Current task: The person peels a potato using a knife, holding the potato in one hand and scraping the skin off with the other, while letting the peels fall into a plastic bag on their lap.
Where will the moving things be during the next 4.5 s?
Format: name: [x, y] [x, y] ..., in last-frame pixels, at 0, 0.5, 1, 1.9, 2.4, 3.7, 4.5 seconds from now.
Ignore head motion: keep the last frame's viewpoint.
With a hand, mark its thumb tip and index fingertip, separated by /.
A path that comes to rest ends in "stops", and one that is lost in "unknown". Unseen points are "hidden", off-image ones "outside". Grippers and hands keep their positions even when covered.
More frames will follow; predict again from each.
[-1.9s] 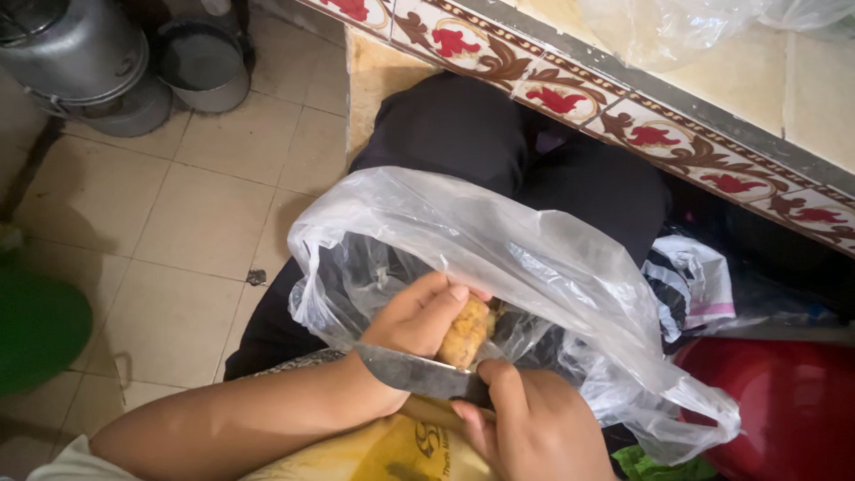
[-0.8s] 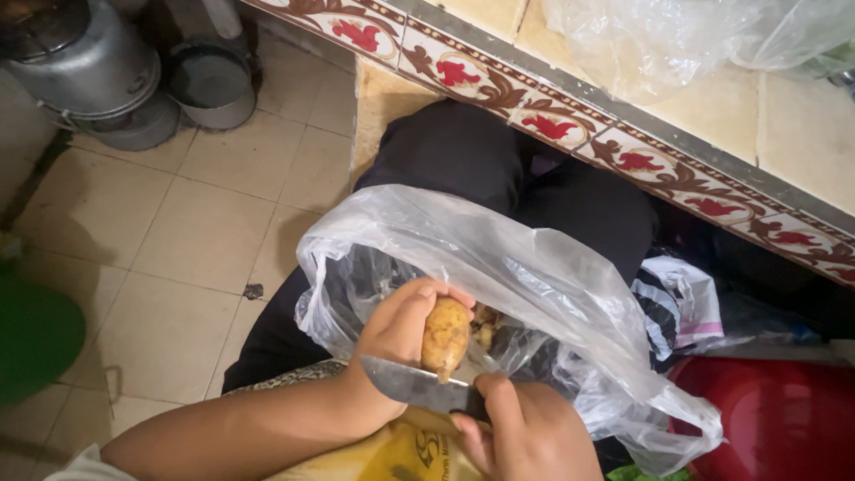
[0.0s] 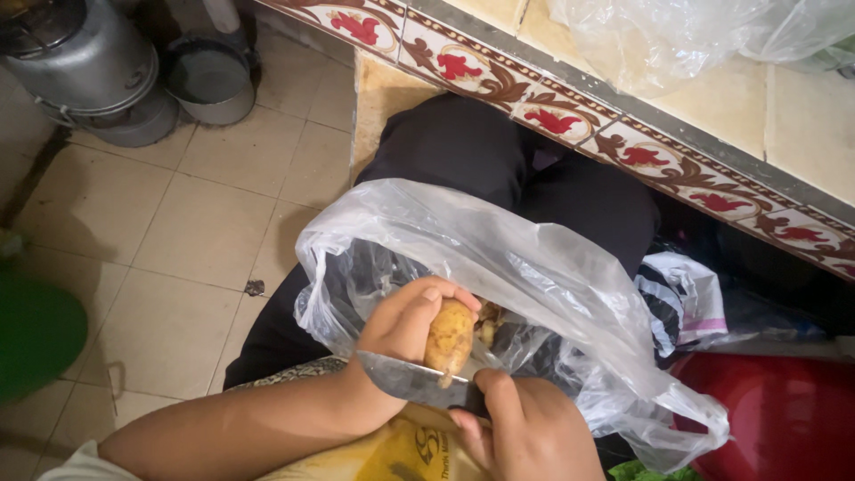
yellow-brown potato: [449, 337] [450, 341] [449, 341] [455, 342] [457, 341] [463, 344] [466, 355]
kitchen knife with black handle: [434, 387] [429, 396] [431, 393] [432, 394] [443, 384] [445, 385] [475, 379]
left hand: [427, 297]/[467, 307] [432, 294]/[472, 311] [433, 298]/[473, 313] [439, 302]/[477, 315] [441, 304]/[478, 317] [451, 308]/[485, 325] [459, 322]/[493, 336]
right hand: [456, 420]/[485, 385] [456, 424]/[483, 390] [457, 424]/[484, 387] [456, 424]/[481, 390] [463, 416]/[491, 382] [466, 416]/[493, 384] [493, 407]/[507, 370]

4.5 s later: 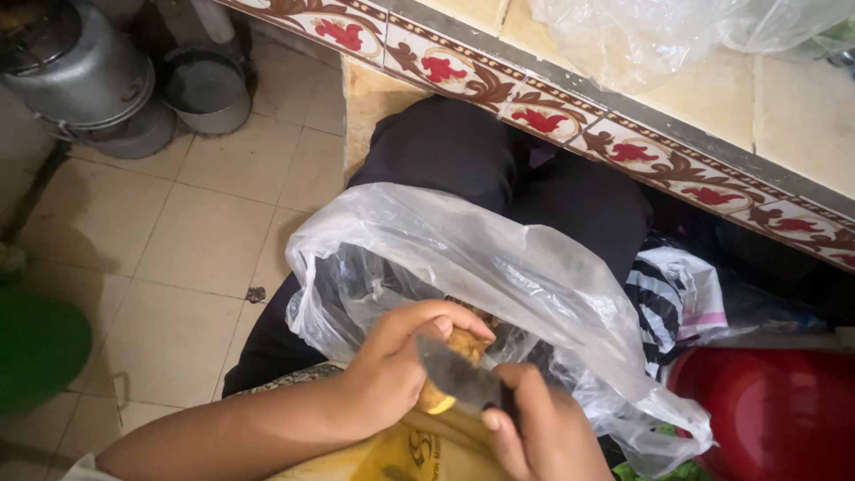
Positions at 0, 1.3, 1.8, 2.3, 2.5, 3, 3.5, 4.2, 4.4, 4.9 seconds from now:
yellow-brown potato: [454, 358] [452, 305] [454, 319] [457, 325] [463, 325] [417, 313] [355, 339] [272, 374] [405, 333] [461, 321]
kitchen knife with black handle: [468, 382] [476, 358] [441, 369] [439, 374] [445, 368] [421, 357] [366, 380] [276, 417] [401, 372] [453, 364]
left hand: [447, 325]/[481, 338] [448, 287]/[466, 282] [437, 283]/[467, 292] [447, 289]/[471, 298] [448, 294]/[475, 306] [399, 286]/[429, 293] [207, 320]/[242, 312] [231, 324]/[273, 320] [380, 302]/[416, 315] [451, 285]/[480, 305]
right hand: [486, 410]/[499, 372] [488, 401]/[503, 341] [460, 398]/[487, 363] [459, 401]/[488, 374] [461, 395]/[491, 363] [434, 386]/[470, 361] outside/[202, 426] [310, 448]/[336, 401] [418, 406]/[440, 360] [465, 392]/[489, 361]

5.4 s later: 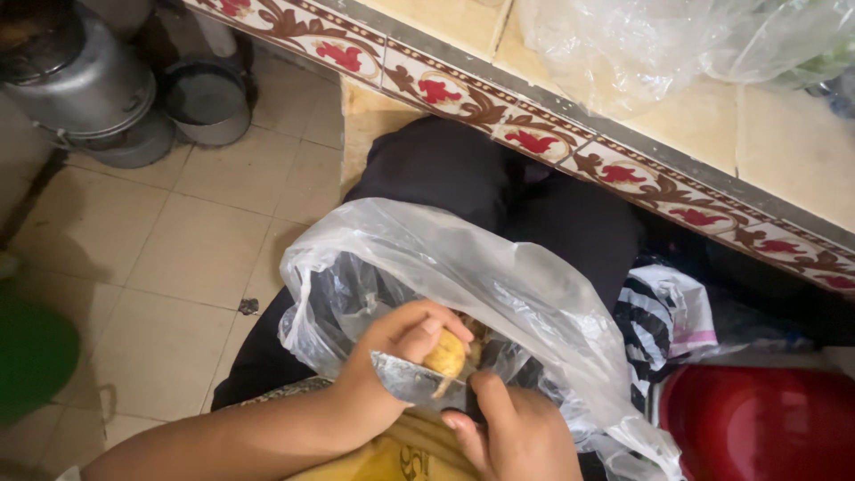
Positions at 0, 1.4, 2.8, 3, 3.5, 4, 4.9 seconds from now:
yellow-brown potato: [445, 355] [434, 355] [435, 358] [431, 353] [428, 350] [439, 382] [437, 354]
kitchen knife with black handle: [432, 387] [552, 371] [429, 395] [433, 394] [440, 388] [449, 398] [548, 374]
left hand: [436, 325]/[462, 342] [432, 324]/[462, 328] [427, 323]/[451, 344] [421, 319]/[446, 342] [419, 319]/[446, 342] [442, 348]/[464, 375] [437, 335]/[452, 315]
right hand: [448, 417]/[476, 387] [521, 375]/[517, 349] [441, 422]/[470, 386] [443, 420]/[474, 389] [452, 418]/[483, 385] [456, 423]/[486, 391] [513, 379]/[520, 365]

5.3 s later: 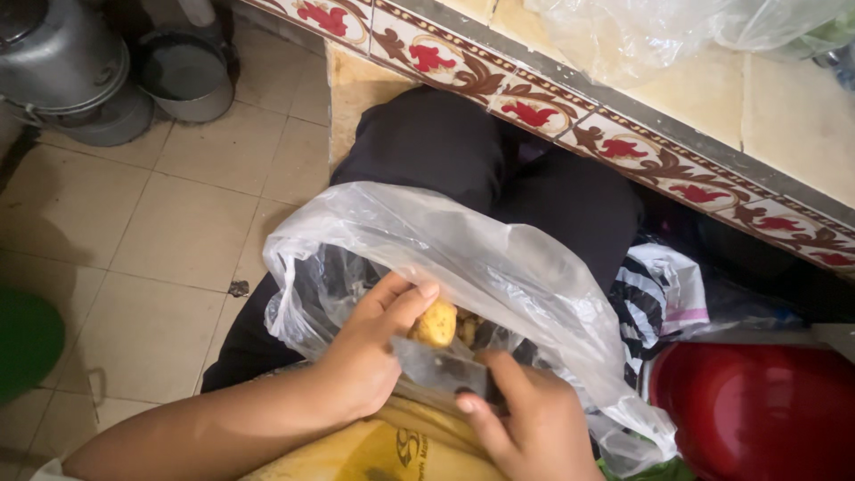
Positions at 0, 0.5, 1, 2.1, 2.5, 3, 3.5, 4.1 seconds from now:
yellow-brown potato: [433, 322] [431, 328] [439, 341] [430, 348] [439, 356] [450, 366] [445, 362] [442, 371]
kitchen knife with black handle: [449, 373] [434, 374] [425, 382] [436, 391] [430, 391] [428, 385] [441, 390] [493, 350]
left hand: [428, 291]/[441, 286] [420, 287]/[435, 296] [433, 301]/[447, 310] [425, 314]/[444, 327] [436, 323]/[453, 339] [449, 328]/[465, 349] [439, 329]/[460, 352] [454, 335]/[466, 314]
right hand: [466, 399]/[481, 361] [446, 404]/[476, 369] [442, 404]/[478, 384] [445, 418]/[478, 381] [442, 417]/[476, 386] [441, 414]/[478, 379] [459, 418]/[484, 376] [492, 388]/[512, 348]

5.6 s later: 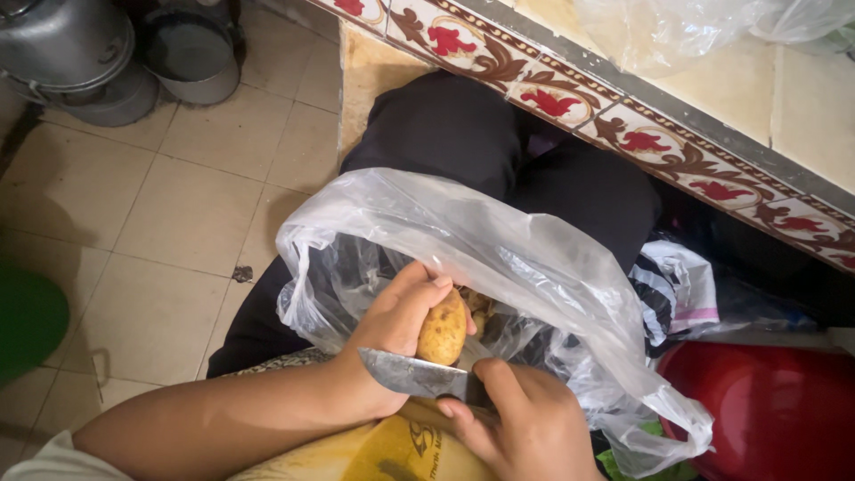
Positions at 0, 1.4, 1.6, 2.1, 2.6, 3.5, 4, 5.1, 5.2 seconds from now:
yellow-brown potato: [442, 329] [445, 331] [442, 331] [457, 341] [454, 341] [447, 339] [452, 353] [462, 370] [462, 371]
kitchen knife with black handle: [429, 379] [434, 379] [435, 380] [431, 382] [433, 387] [438, 391] [433, 402] [441, 402] [441, 400]
left hand: [438, 280]/[458, 288] [448, 319]/[464, 310] [439, 310]/[460, 309] [455, 319]/[471, 317] [449, 310]/[470, 317] [429, 299]/[467, 318] [442, 312]/[471, 337] [456, 335]/[481, 357] [458, 339]/[484, 359]
right hand: [447, 406]/[481, 376] [443, 407]/[480, 380] [447, 406]/[484, 381] [443, 407]/[480, 376] [447, 410]/[484, 379] [452, 420]/[485, 389] [451, 428]/[480, 392] [457, 428]/[487, 392] [458, 429]/[488, 392]

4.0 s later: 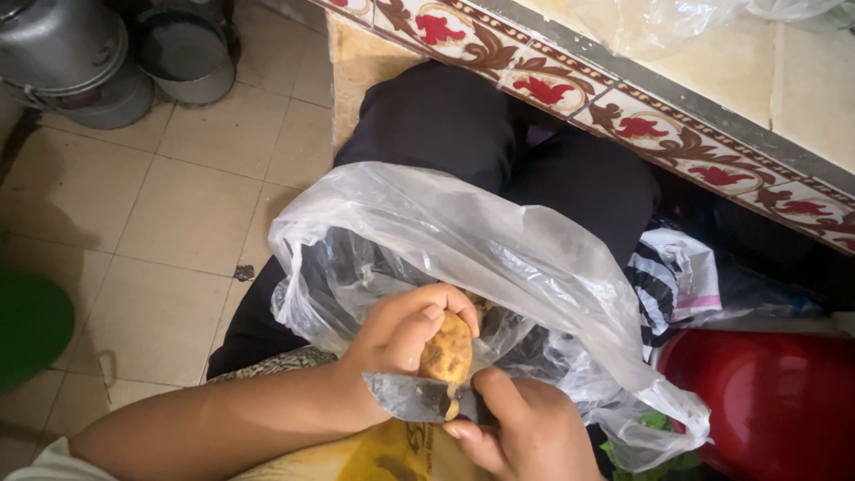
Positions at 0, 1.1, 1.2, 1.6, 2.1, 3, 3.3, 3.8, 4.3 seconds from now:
yellow-brown potato: [446, 351] [456, 368] [456, 369] [459, 372] [456, 380] [445, 376] [419, 333] [444, 331] [451, 327]
kitchen knife with black handle: [430, 401] [438, 400] [438, 399] [441, 401] [442, 418] [517, 341] [533, 338] [450, 386] [449, 376]
left hand: [435, 310]/[466, 335] [449, 334]/[476, 355] [451, 337]/[479, 357] [453, 345]/[513, 320] [448, 359]/[511, 280] [449, 342]/[488, 284] [416, 292]/[458, 308] [441, 300]/[471, 303] [435, 291]/[473, 295]
right hand: [448, 426]/[478, 390] [454, 426]/[485, 389] [455, 427]/[486, 389] [462, 427]/[490, 393] [468, 442]/[484, 403] [508, 366]/[540, 346] [514, 365]/[551, 336] [457, 410]/[497, 382] [460, 399]/[501, 378]

